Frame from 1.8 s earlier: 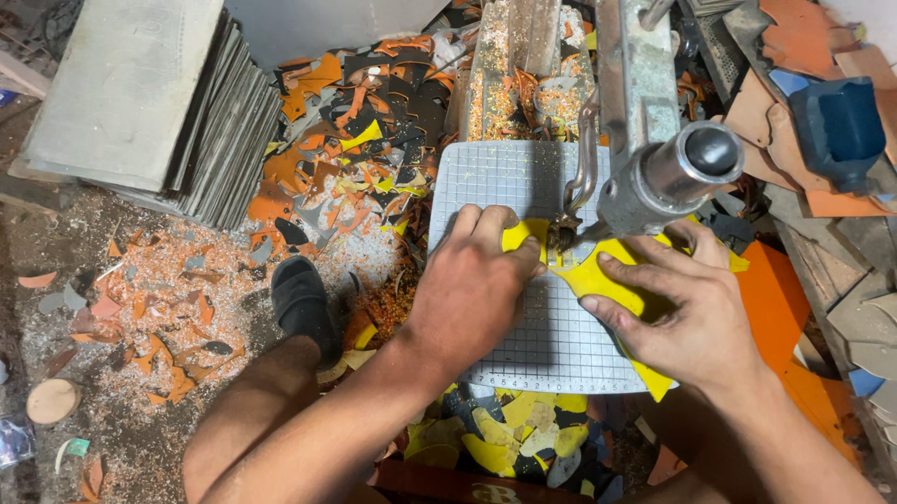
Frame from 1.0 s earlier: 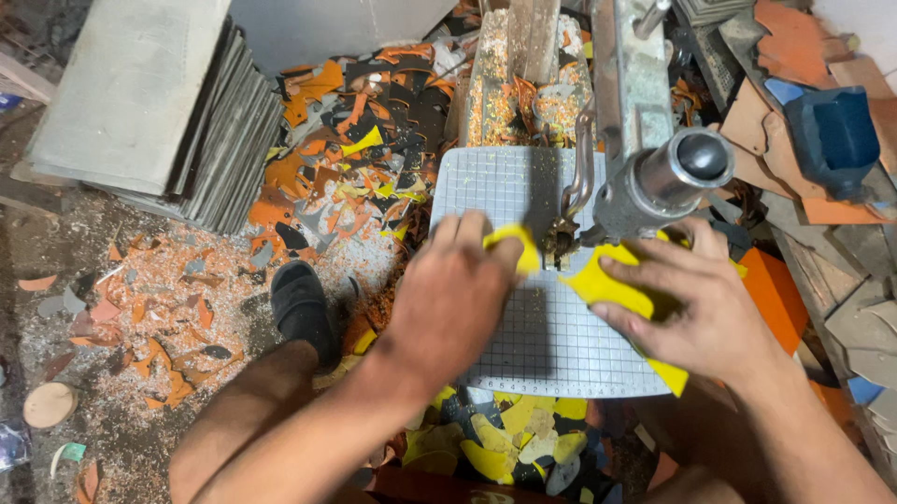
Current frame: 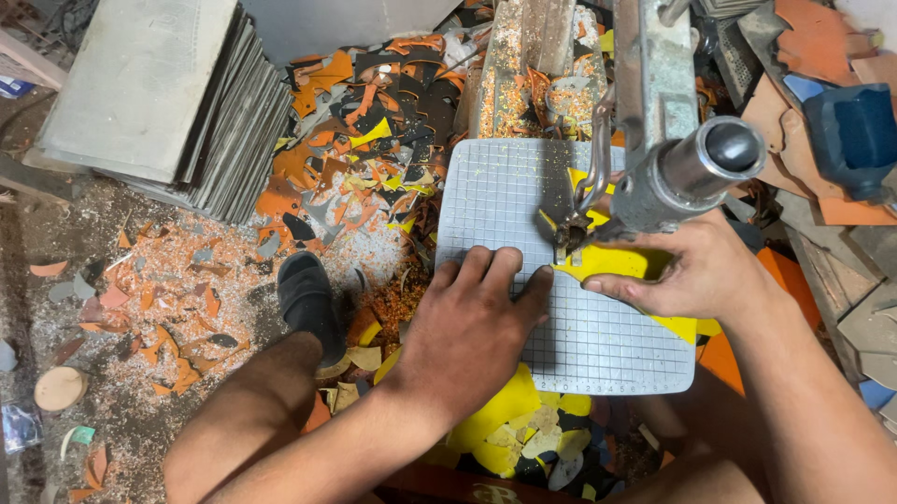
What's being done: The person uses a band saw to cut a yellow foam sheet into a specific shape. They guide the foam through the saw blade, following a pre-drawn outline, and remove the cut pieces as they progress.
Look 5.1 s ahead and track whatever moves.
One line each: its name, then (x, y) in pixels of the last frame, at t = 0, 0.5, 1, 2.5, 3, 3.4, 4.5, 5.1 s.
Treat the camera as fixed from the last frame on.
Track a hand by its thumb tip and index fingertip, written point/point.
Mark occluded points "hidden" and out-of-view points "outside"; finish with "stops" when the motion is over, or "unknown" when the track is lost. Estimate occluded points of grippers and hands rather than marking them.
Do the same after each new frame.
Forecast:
yellow foam sheet: (611, 262) (606, 259) (603, 274) (619, 260) (552, 352) (552, 334) (557, 321) (556, 319)
left hand: (541, 322)/(541, 273) (524, 309)/(538, 264) (536, 294)/(539, 248) (534, 331)/(537, 286) (466, 325)/(496, 290) (560, 416)/(521, 317) (558, 395)/(532, 309) (560, 396)/(534, 311)
right hand: (597, 289)/(599, 244) (590, 284)/(597, 241) (586, 293)/(599, 248) (576, 276)/(591, 243) (600, 383)/(596, 314) (614, 396)/(596, 314) (617, 386)/(605, 313) (611, 383)/(601, 310)

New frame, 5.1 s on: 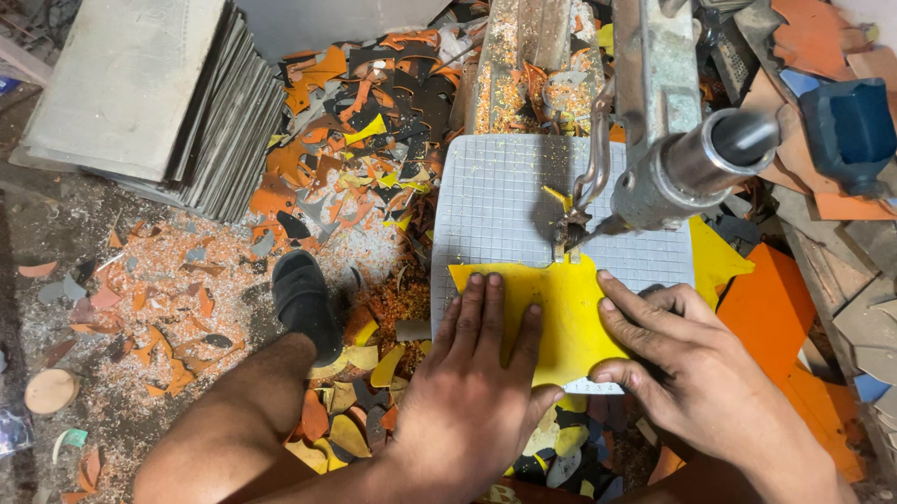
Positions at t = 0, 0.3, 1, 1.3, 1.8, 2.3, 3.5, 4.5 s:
yellow foam sheet: (554, 316) (555, 316) (554, 300) (553, 298) (551, 285) (551, 269) (543, 222) (554, 197)
left hand: (558, 394)/(531, 308) (561, 391)/(530, 304) (570, 367)/(533, 289) (570, 360)/(534, 285) (560, 345)/(534, 270) (553, 327)/(535, 253) (537, 294)/(538, 227) (530, 258)/(536, 206)
right hand: (609, 380)/(599, 306) (609, 379)/(598, 306) (616, 359)/(594, 287) (617, 351)/(596, 284) (600, 344)/(597, 274) (596, 327)/(599, 262) (581, 294)/(597, 249) (585, 288)/(600, 249)

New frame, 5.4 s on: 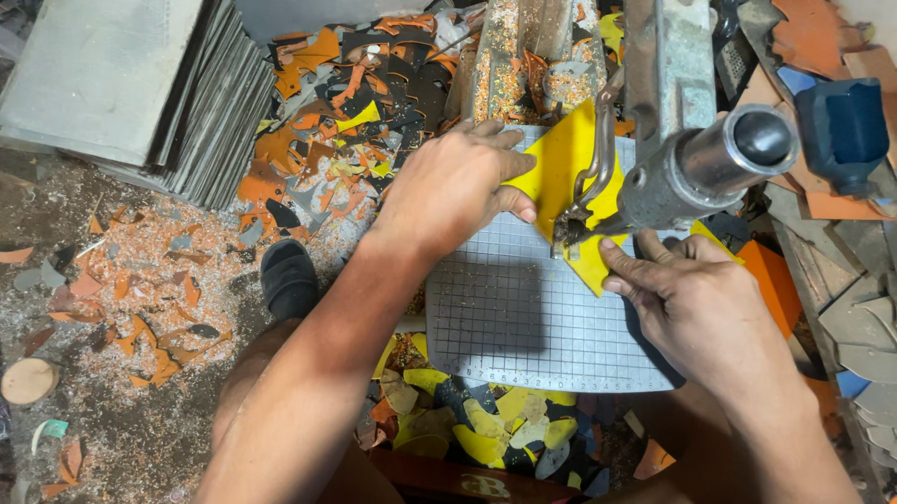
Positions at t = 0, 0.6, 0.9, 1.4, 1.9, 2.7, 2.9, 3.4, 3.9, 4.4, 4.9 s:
yellow foam sheet: (572, 185) (578, 179) (581, 199) (617, 248) (617, 248) (620, 223) (603, 178) (575, 146) (525, 194) (516, 217) (513, 216)
left hand: (534, 215)/(532, 162) (541, 194)/(524, 154) (545, 196)/(526, 147) (527, 327)/(527, 287) (538, 326)/(534, 267) (526, 295)/(536, 241) (530, 275)/(535, 213) (529, 238)/(527, 175) (508, 320)/(534, 277) (452, 257)/(490, 258) (472, 279)/(488, 255)
right hand: (617, 291)/(608, 260) (657, 276)/(623, 246) (617, 265)/(607, 180) (605, 296)/(637, 207) (593, 302)/(640, 217) (591, 270)/(629, 209) (597, 245)/(627, 191) (631, 252)/(636, 234) (593, 331)/(591, 294) (593, 284)/(600, 262) (597, 273)/(595, 256)

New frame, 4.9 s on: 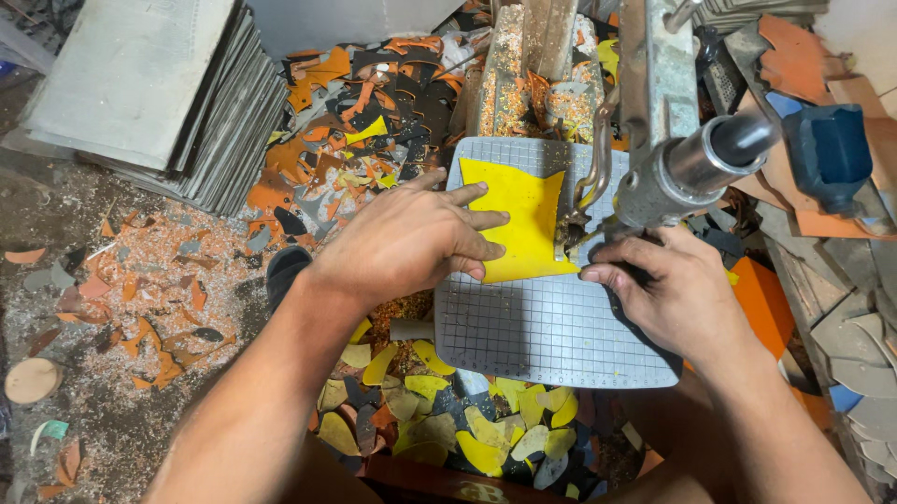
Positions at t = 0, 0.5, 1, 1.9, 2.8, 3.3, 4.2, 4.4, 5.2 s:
yellow foam sheet: (519, 221) (519, 224) (520, 242) (526, 253) (545, 346) (554, 327) (556, 322) (557, 314) (563, 295)
left hand: (479, 279)/(494, 257) (484, 283)/(498, 257) (501, 307)/(499, 277) (536, 326)/(537, 271) (479, 380)/(519, 320) (490, 341)/(510, 322) (491, 329)/(515, 309) (491, 321)/(519, 306) (503, 315)/(525, 294)
right hand: (598, 276)/(596, 261) (600, 263)/(597, 251) (596, 247)/(606, 220) (601, 218)/(612, 206) (580, 392)/(582, 340) (550, 418)/(584, 339) (538, 397)/(581, 329) (548, 396)/(586, 326) (561, 373)/(588, 296)

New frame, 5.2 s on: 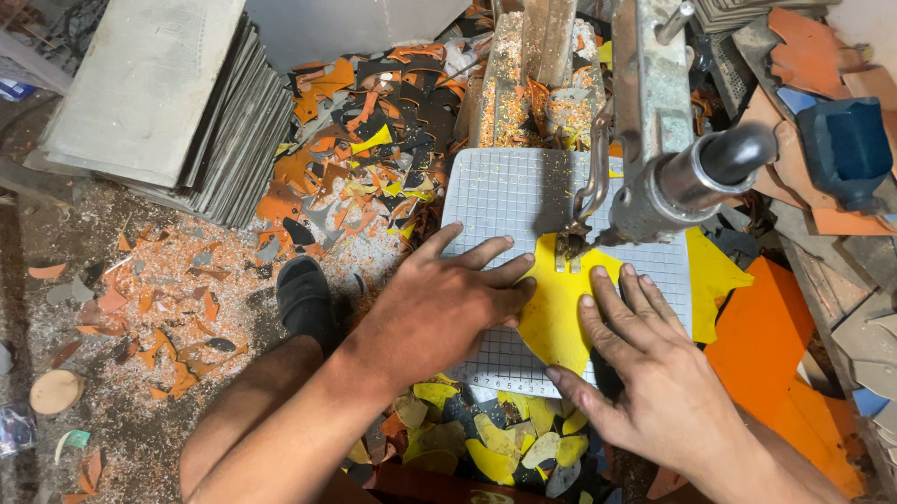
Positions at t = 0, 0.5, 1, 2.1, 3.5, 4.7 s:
yellow foam sheet: (561, 302) (559, 291) (561, 275) (546, 228) (516, 216) (532, 231)
left hand: (501, 323)/(522, 302) (496, 311)/(524, 290) (508, 299)/(524, 274) (535, 285)/(521, 252) (501, 264)/(499, 253) (545, 287)/(521, 256)
right hand: (561, 380)/(586, 303) (566, 362)/(586, 289) (575, 344)/(593, 272) (615, 286)/(602, 271) (623, 206)/(629, 190) (588, 300)/(604, 247)

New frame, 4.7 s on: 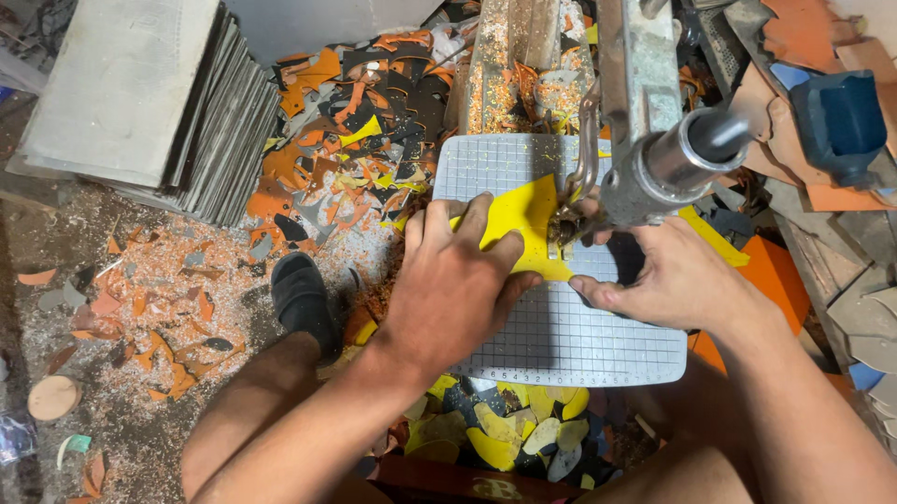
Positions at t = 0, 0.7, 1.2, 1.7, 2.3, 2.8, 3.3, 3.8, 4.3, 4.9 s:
yellow foam sheet: (521, 224) (515, 206) (512, 194) (529, 141) (533, 212) (531, 226) (530, 246) (531, 238) (533, 238) (536, 250)
small curved yellow foam piece: hidden hidden hidden (505, 202) (445, 452) hidden hidden hidden hidden hidden
left hand: (535, 281)/(510, 250) (536, 263)/(519, 231) (534, 247)/(518, 212) (495, 230)/(487, 196) (462, 260)/(497, 220) (478, 285)/(511, 252) (502, 266)/(516, 242) (507, 257)/(518, 229) (506, 255)/(514, 231) (511, 267)/(514, 236)
right hand: (580, 292)/(594, 238) (580, 268)/(576, 215) (578, 253)/(579, 201) (607, 232)/(589, 191) (625, 243)/(609, 231) (572, 319)/(577, 278) (574, 305)/(573, 279) (577, 294)/(570, 272) (587, 281)/(581, 272) (602, 249)/(591, 242)

